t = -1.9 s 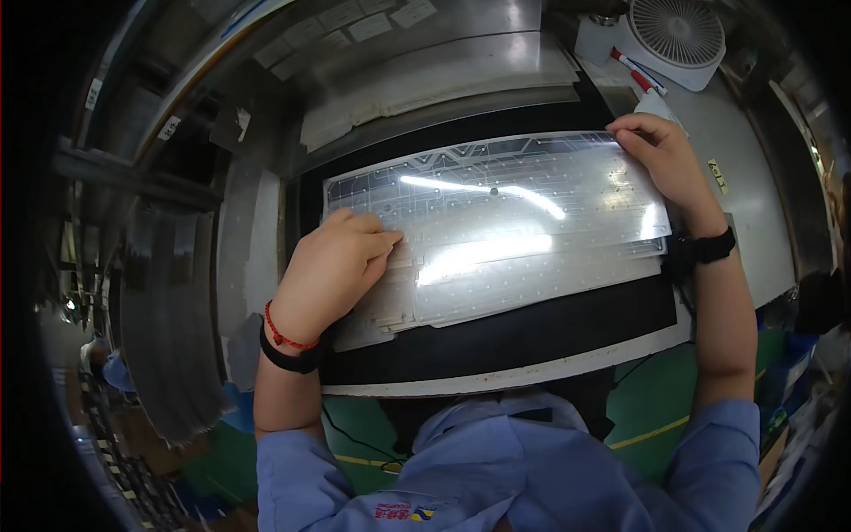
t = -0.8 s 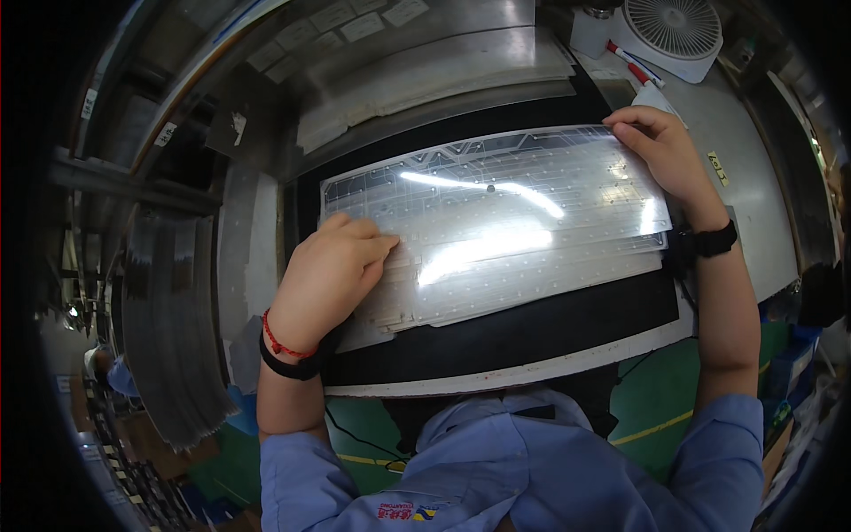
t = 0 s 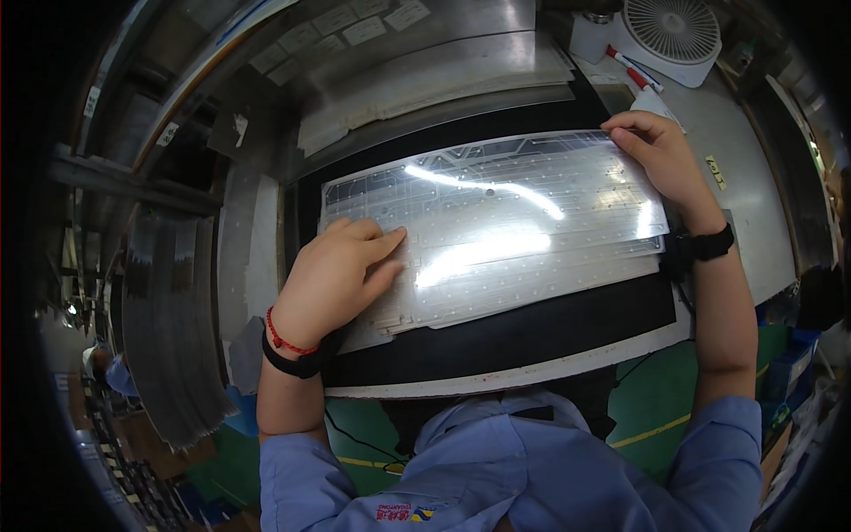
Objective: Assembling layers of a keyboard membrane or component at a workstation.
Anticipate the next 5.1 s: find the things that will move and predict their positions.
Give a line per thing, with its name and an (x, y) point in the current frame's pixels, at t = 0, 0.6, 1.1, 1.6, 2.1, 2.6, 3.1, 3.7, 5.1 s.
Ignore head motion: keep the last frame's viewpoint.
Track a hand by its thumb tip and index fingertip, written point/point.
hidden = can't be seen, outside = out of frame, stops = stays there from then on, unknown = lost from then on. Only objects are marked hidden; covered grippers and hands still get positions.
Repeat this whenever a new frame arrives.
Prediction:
transparent keyboard circuit membrane: (496, 199) (485, 206) (485, 208) (478, 204) (479, 170) (466, 163) (480, 170) (476, 200) (481, 213)
left hand: (388, 261)/(397, 242) (370, 214)/(374, 220) (396, 235)/(374, 237) (318, 176)/(328, 193) (314, 171)/(333, 175) (303, 169)/(316, 167) (295, 168)/(303, 163) (377, 224)/(366, 226) (316, 176)/(326, 162)
right hand: (614, 134)/(604, 130) (617, 132)/(607, 127) (615, 136)/(605, 130) (619, 133)/(610, 126) (623, 123)/(611, 118) (632, 114)/(619, 109) (632, 117)/(622, 115) (623, 123)/(614, 121) (613, 141)/(604, 138)

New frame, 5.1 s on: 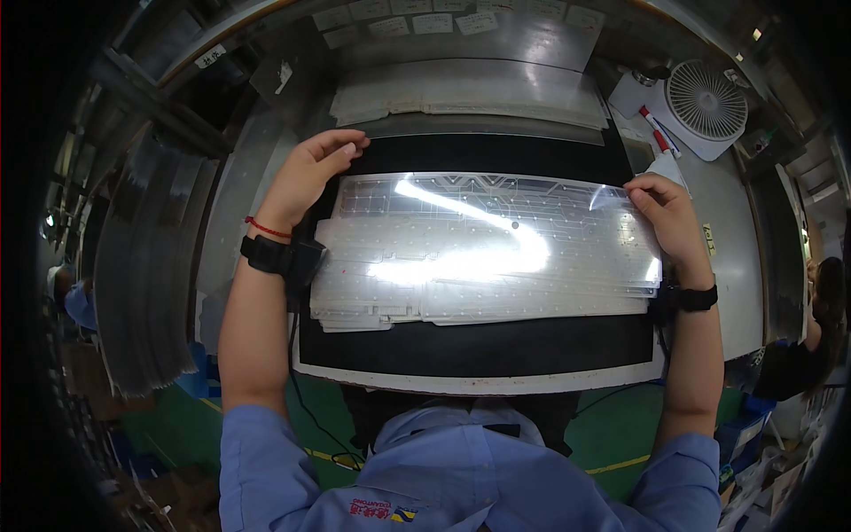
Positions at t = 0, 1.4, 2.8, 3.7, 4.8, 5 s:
transparent keyboard circuit membrane: (497, 226) (495, 230) (497, 227) (507, 182) (506, 233) (507, 231)
left hand: (352, 147)/(363, 136) (389, 181)/(389, 184) (393, 175)/(393, 187) (348, 141)/(359, 149) (404, 243)/(416, 234) (403, 243)/(415, 236)
right hand: (633, 192)/(625, 187) (634, 196)/(627, 189) (638, 194)/(634, 185) (645, 179)/(638, 172) (628, 197)/(622, 190) (628, 196)/(622, 190)

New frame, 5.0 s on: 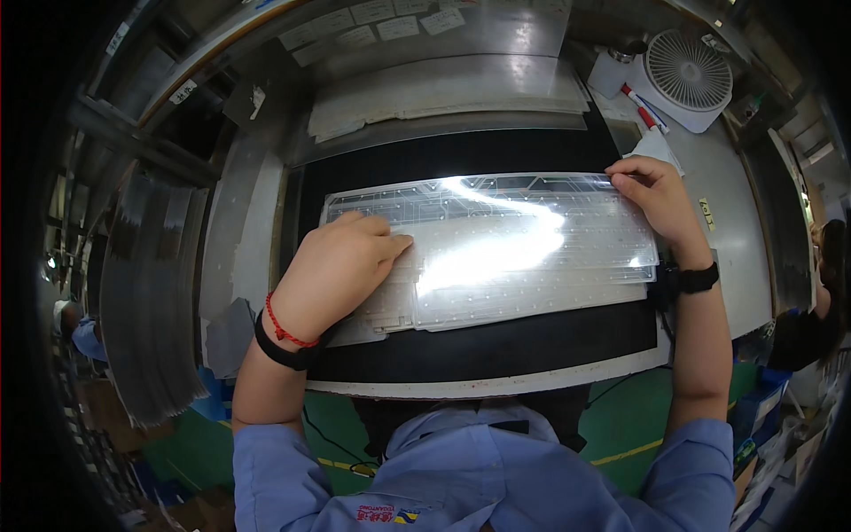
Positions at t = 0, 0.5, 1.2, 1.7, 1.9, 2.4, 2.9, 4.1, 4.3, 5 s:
transparent keyboard circuit membrane: (492, 229) (492, 228) (492, 230) (492, 229) (492, 229) (493, 230) (486, 191) (487, 231) (485, 210) (482, 169)
left hand: (388, 253)/(400, 244) (387, 258)/(398, 247) (386, 258)/(398, 249) (385, 257)/(398, 247) (383, 258)/(397, 249) (395, 267)/(401, 251) (323, 157)/(342, 158) (307, 149)/(332, 147) (324, 158)/(347, 162) (352, 199)/(355, 178)
right hand: (615, 179)/(608, 173) (615, 179)/(608, 173) (616, 179)/(608, 173) (615, 178)/(608, 172) (615, 178)/(609, 173) (616, 179)/(609, 173) (624, 166)/(618, 162) (618, 176)/(612, 178) (629, 163)/(621, 168) (638, 155)/(628, 158)

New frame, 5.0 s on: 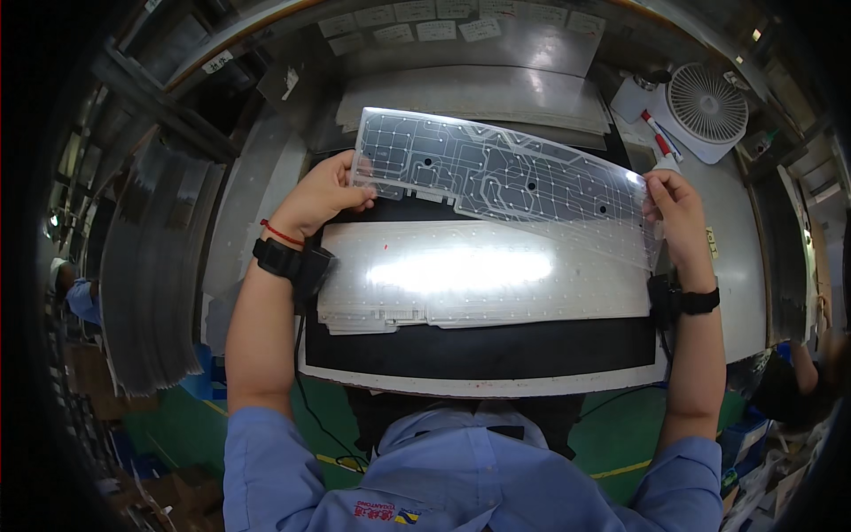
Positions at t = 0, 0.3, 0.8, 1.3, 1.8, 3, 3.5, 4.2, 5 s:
transparent keyboard circuit membrane: (505, 177) (508, 177) (508, 175) (507, 175) (506, 175) (507, 171) (506, 170) (484, 110) (473, 98)
left hand: (374, 192)/(379, 171) (376, 190)/(379, 170) (376, 187)/(379, 172) (377, 187)/(379, 171) (375, 186)/(379, 170) (373, 181)/(378, 170) (371, 170)/(378, 169) (325, 138)/(339, 143) (367, 171)/(374, 174)

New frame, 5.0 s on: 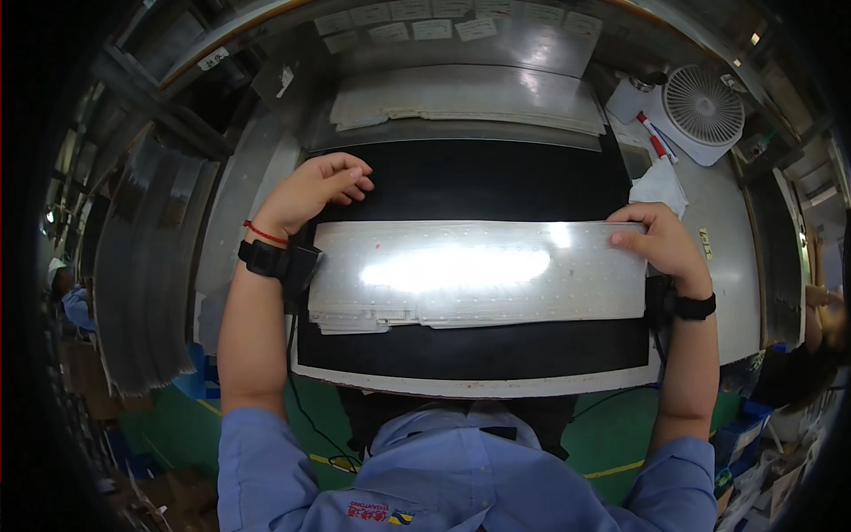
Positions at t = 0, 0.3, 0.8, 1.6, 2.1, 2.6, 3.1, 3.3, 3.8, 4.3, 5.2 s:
transparent keyboard circuit membrane: (481, 270) (488, 253) (487, 250) (489, 250) (489, 250) (488, 250) (488, 247) (489, 246) (487, 240) (499, 182) (500, 206)
left hand: (360, 170)/(368, 173) (379, 213)/(385, 204) (385, 232)/(387, 218) (390, 232)/(396, 215) (390, 230)/(401, 203) (395, 227)/(401, 201) (398, 214)/(397, 208) (399, 219)/(394, 217) (370, 173)/(373, 185) (351, 150)/(367, 161) (348, 149)/(369, 156)
right hand: (613, 235)/(609, 226) (622, 208)/(620, 206) (627, 200)/(621, 195) (628, 199)/(622, 192) (627, 199)/(622, 192) (628, 200)/(622, 195) (629, 196)/(622, 192) (629, 197)/(623, 192) (631, 193)/(624, 191) (650, 178)/(641, 176) (644, 183)/(638, 179)

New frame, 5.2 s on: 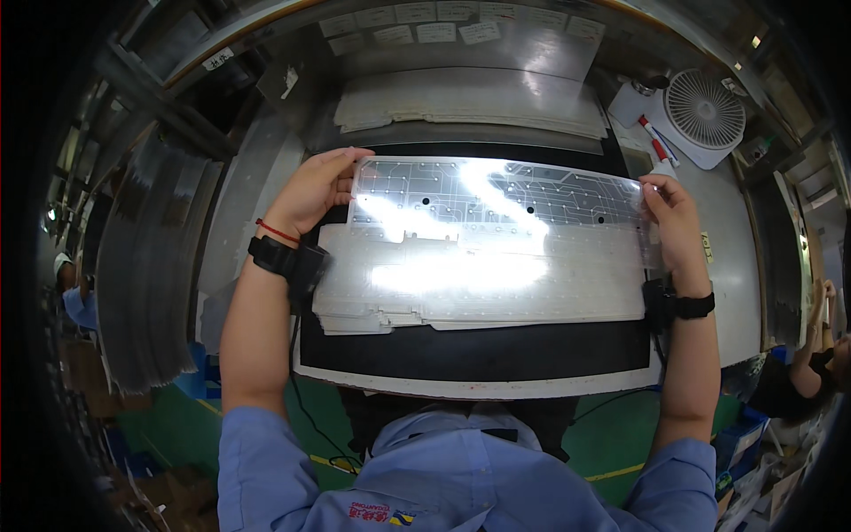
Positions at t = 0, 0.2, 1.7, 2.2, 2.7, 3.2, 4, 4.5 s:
transparent keyboard circuit membrane: (503, 209) (504, 202) (504, 187) (504, 186) (504, 184) (505, 184) (507, 175) (506, 175)
left hand: (353, 151)/(373, 158) (360, 165)/(371, 166) (360, 170)/(367, 164) (359, 168)/(366, 162) (360, 166)/(365, 162) (359, 165)/(366, 161) (349, 152)/(360, 145) (349, 150)/(361, 144)

